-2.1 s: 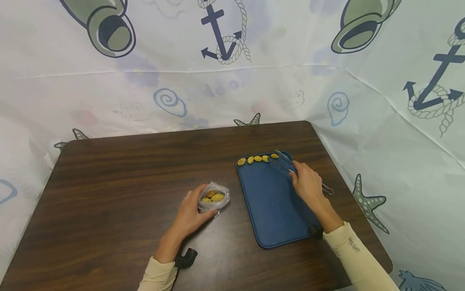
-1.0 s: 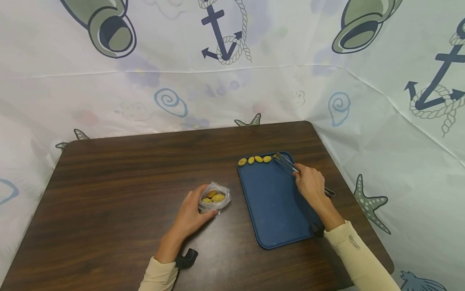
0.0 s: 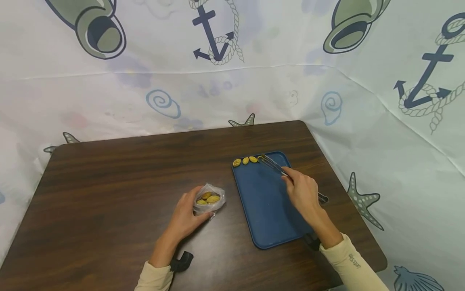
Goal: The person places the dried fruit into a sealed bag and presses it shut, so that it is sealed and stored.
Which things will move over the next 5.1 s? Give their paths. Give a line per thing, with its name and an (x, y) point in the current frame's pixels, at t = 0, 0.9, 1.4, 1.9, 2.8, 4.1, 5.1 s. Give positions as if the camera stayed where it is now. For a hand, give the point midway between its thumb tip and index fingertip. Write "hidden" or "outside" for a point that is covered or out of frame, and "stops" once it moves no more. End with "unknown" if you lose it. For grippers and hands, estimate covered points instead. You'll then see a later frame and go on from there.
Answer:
metal tongs: (292, 178) (283, 180) (276, 184) (267, 189) (253, 196) (249, 198) (266, 189)
yellow dried fruit: (261, 158) (249, 161) (239, 168) (230, 176) (215, 187) (209, 195) hidden
right hand: (276, 172) (266, 176) (259, 180) (250, 187) (236, 195) (232, 195) (251, 183)

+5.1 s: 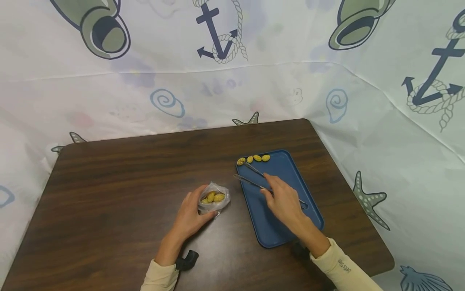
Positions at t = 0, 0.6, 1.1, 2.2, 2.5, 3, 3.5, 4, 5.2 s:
metal tongs: (271, 188) (281, 181) (287, 177) (293, 172) (294, 174) (297, 178) (296, 181) (295, 185) (278, 190)
yellow dried fruit: (266, 158) (266, 158) (266, 158) (266, 158) (267, 158) (270, 160) (266, 162) (264, 165) (244, 174)
right hand: (256, 182) (264, 176) (270, 172) (277, 167) (278, 169) (280, 173) (279, 176) (277, 179) (260, 186)

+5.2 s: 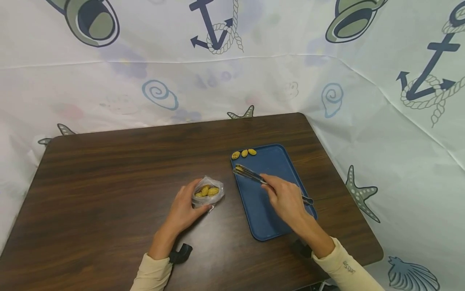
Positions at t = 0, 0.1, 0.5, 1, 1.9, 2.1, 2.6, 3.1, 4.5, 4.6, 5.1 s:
metal tongs: (272, 184) (270, 185) (261, 188) (254, 193) (244, 193) (243, 191) (252, 183) (261, 178) (277, 169) stops
yellow dried fruit: (238, 168) (236, 170) (226, 176) (217, 183) (210, 189) (210, 189) hidden hidden hidden hidden hidden
right hand: (255, 181) (253, 182) (243, 187) (235, 192) (227, 191) (227, 190) (235, 181) (245, 175) (259, 164) stops

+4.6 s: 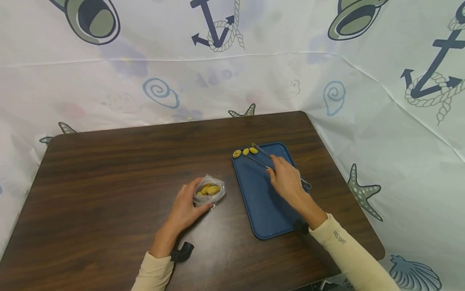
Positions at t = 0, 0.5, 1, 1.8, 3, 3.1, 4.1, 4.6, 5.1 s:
metal tongs: (280, 168) (280, 168) (280, 168) (281, 172) (271, 184) (270, 184) (257, 191) (250, 190) (244, 190)
yellow dried fruit: (253, 150) (253, 150) (253, 150) (250, 151) (235, 166) (233, 166) (217, 178) (211, 180) (206, 184)
right hand: (262, 162) (263, 162) (264, 164) (265, 169) (254, 180) (253, 181) (239, 190) (232, 189) (228, 188)

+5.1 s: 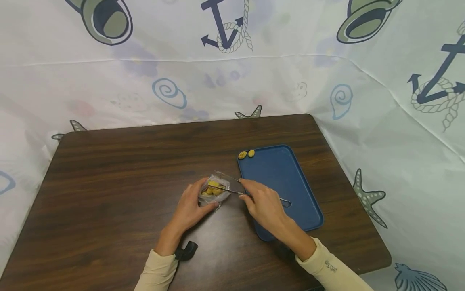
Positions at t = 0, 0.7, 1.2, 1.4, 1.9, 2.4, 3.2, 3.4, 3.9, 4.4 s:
metal tongs: (250, 191) (262, 185) (271, 182) (273, 180) (275, 176) (278, 172) (275, 171) (275, 172) (279, 176) (280, 182)
right hand: (233, 188) (245, 181) (254, 175) (255, 173) (259, 170) (262, 167) (260, 170) (261, 171) (264, 174) (264, 179)

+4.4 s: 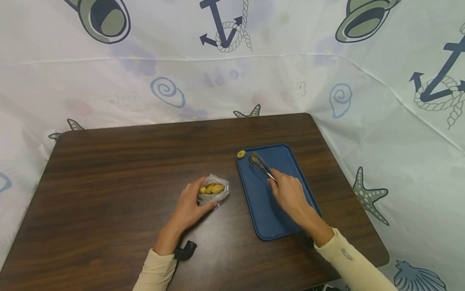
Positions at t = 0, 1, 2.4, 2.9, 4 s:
metal tongs: (279, 182) (280, 187) (258, 189) (252, 187) (260, 179)
yellow dried fruit: (253, 157) (248, 163) (222, 174) (215, 177) (210, 185)
right hand: (263, 178) (262, 182) (240, 186) (233, 186) (244, 176)

